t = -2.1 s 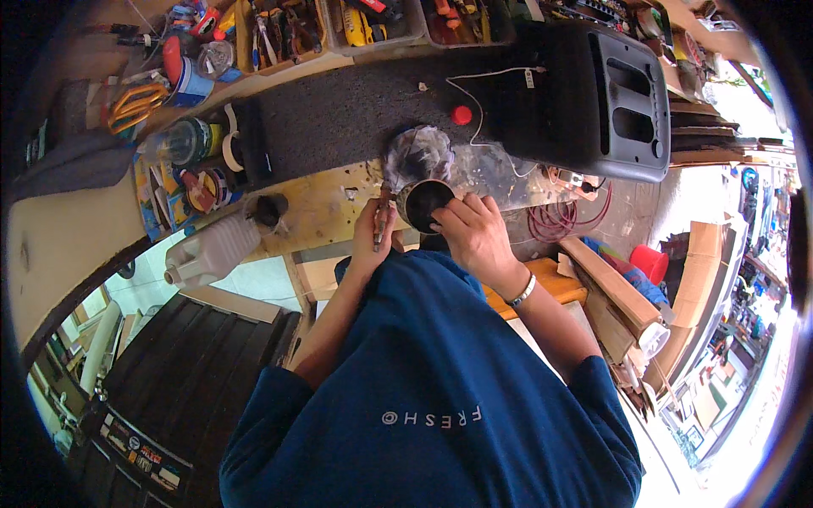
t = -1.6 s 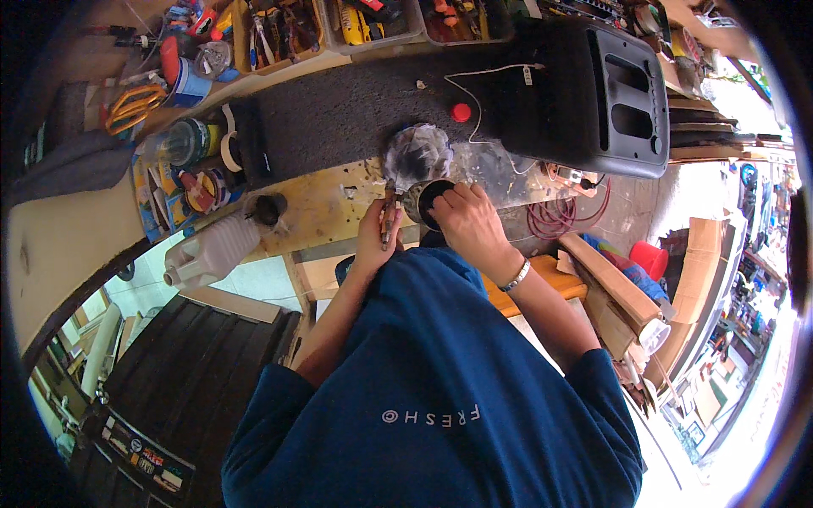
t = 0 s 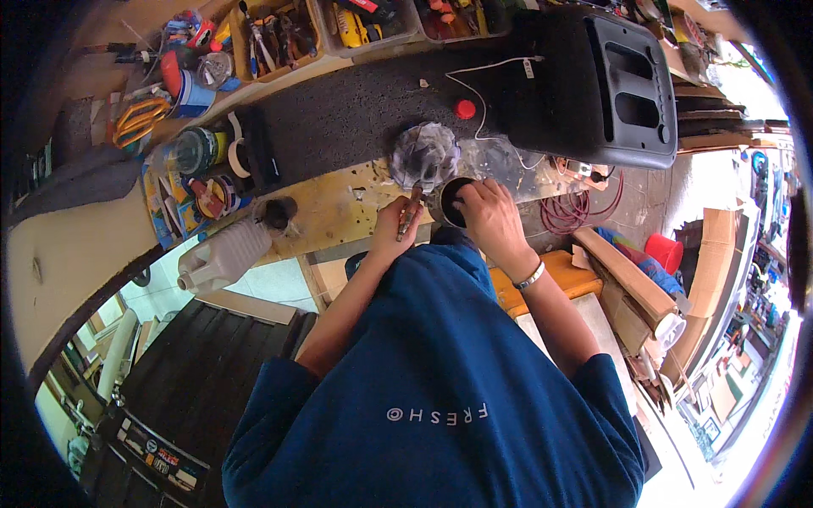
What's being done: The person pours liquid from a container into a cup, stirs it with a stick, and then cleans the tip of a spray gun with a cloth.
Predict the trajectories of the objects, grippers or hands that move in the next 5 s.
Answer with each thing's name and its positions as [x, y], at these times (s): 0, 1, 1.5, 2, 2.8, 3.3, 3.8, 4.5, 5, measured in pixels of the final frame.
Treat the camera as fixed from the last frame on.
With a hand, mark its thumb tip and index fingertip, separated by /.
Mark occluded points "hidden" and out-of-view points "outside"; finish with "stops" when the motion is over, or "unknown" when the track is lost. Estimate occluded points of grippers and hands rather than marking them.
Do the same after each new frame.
spray gun with metal cup: [440, 203] [433, 207] [431, 206] [432, 204] [428, 202] [429, 200] [428, 201] [423, 206] [425, 207]
right hand: [457, 205]/[465, 200] [464, 214]/[469, 207] [464, 213]/[461, 206] [451, 213]/[455, 207] [460, 215]/[460, 208] [445, 207]/[453, 202] [449, 212]/[445, 201] [453, 217]/[456, 211] [446, 212]/[451, 208]

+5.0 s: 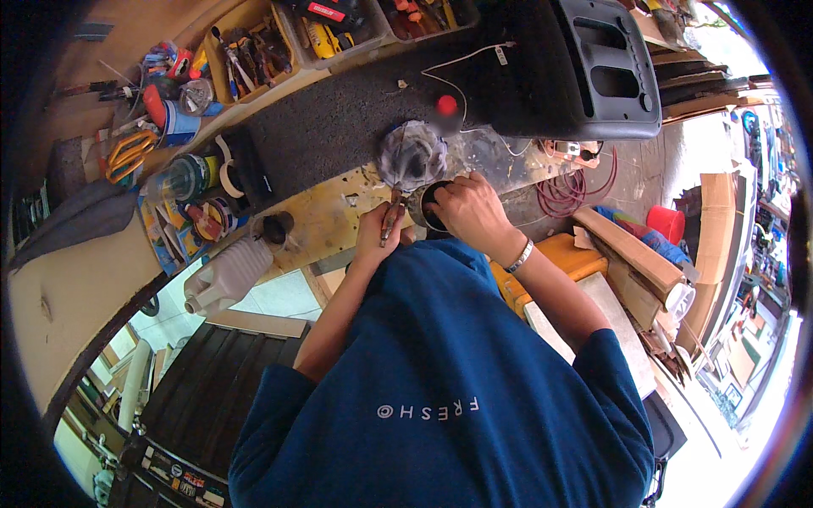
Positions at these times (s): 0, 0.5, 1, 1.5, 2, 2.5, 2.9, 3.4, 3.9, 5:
right hand: [439, 209]/[443, 203] [438, 213]/[437, 202] [440, 213]/[444, 206] [446, 219]/[444, 212] [440, 212]/[441, 206] [444, 231]/[443, 224] [439, 215]/[445, 210] [448, 226]/[450, 219] [453, 223]/[452, 217] [445, 214]/[453, 212]

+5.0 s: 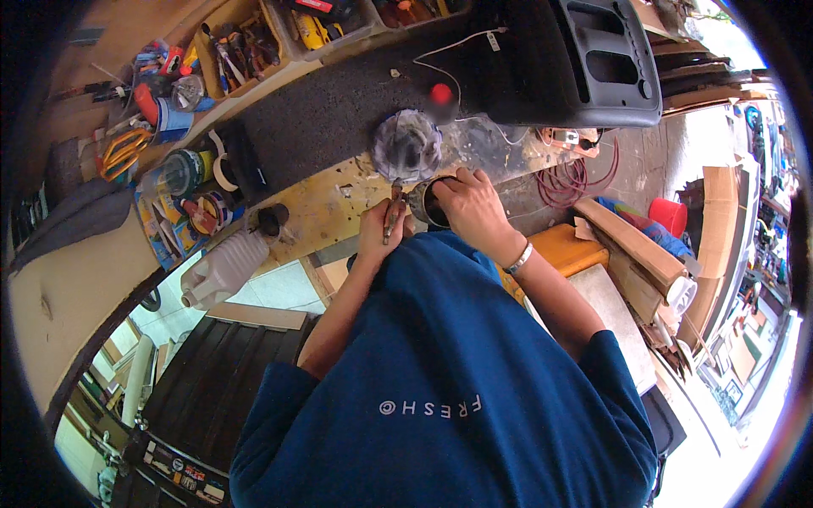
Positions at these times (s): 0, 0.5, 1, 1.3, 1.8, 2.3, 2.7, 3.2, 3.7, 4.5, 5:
spray gun with metal cup: [420, 202] [412, 198] [419, 201] [421, 202] [421, 200] [422, 197] [422, 199] [420, 197] [423, 196] [300, 263] [285, 305]
small thin brush: hidden hidden hidden hidden hidden hidden hidden hidden [443, 195] [425, 142] [356, 153]
left hand: [404, 205]/[396, 213] [397, 203]/[393, 209] [403, 204]/[394, 213] [403, 203]/[397, 210] [403, 202]/[397, 207] [407, 200]/[399, 208] [408, 203]/[398, 209] [402, 202]/[392, 212] [405, 200]/[397, 207] [310, 275]/[274, 264] [317, 307]/[277, 305]
right hand: [438, 204]/[446, 201] [440, 208]/[443, 202] [439, 204]/[444, 199] [446, 206]/[446, 200] [456, 214]/[451, 206] [445, 205]/[448, 200] [443, 203]/[447, 199] [443, 202]/[450, 200] [459, 195]/[467, 193] [458, 144]/[451, 153] [390, 147]/[383, 155]

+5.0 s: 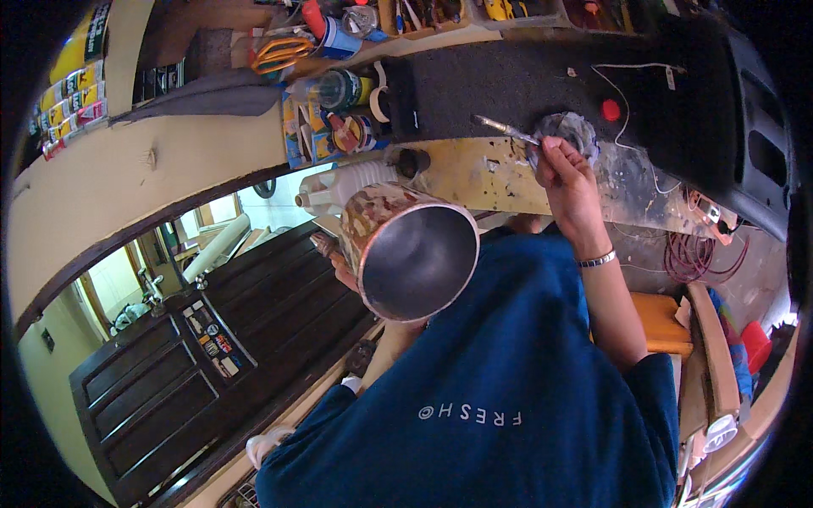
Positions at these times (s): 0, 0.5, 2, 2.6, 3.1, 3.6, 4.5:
spray gun with metal cup: [391, 241] [515, 167] [533, 155] [514, 156] [484, 197] [491, 219] [540, 206]
small thin brush: [514, 133] [627, 192] [615, 178] outside hidden hidden hidden
stained gray cloth: [567, 136] [567, 136] [567, 136] [567, 136] [564, 147] [565, 150] [599, 198]
left hand: [420, 257]/[385, 238] [485, 205]/[466, 170] [521, 153]/[501, 143] [516, 171]/[495, 154] [466, 214]/[446, 193] [461, 231]/[438, 201] [489, 229]/[496, 171]
right hand: [549, 141]/[540, 146] [645, 207]/[637, 217] [629, 204]/[620, 194] [407, 5]/[419, 3] [561, 167]/[588, 147] [572, 158]/[574, 152] [579, 262]/[585, 226]

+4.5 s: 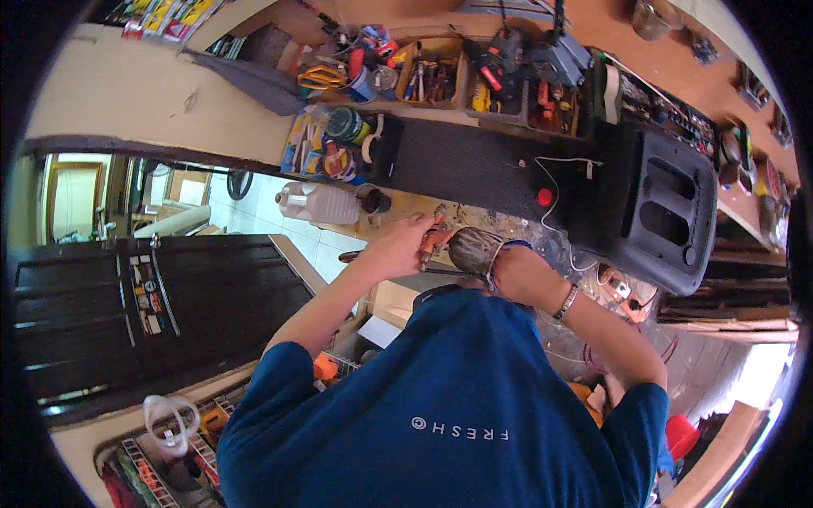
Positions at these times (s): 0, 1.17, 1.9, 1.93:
spray gun with metal cup: [462, 248] [335, 278] [368, 270] [362, 268]
stained gray cloth: [511, 251] [302, 130] [297, 148] [297, 148]
red bottle cap: [544, 197] [544, 197] [406, 174] [373, 177]
left hand: [419, 256]/[436, 215] [331, 290]/[332, 297] [358, 281]/[355, 282] [353, 281]/[350, 282]
right hand: [485, 296]/[495, 272] [328, 146]/[329, 154] [429, 181]/[416, 166] [401, 183]/[387, 169]

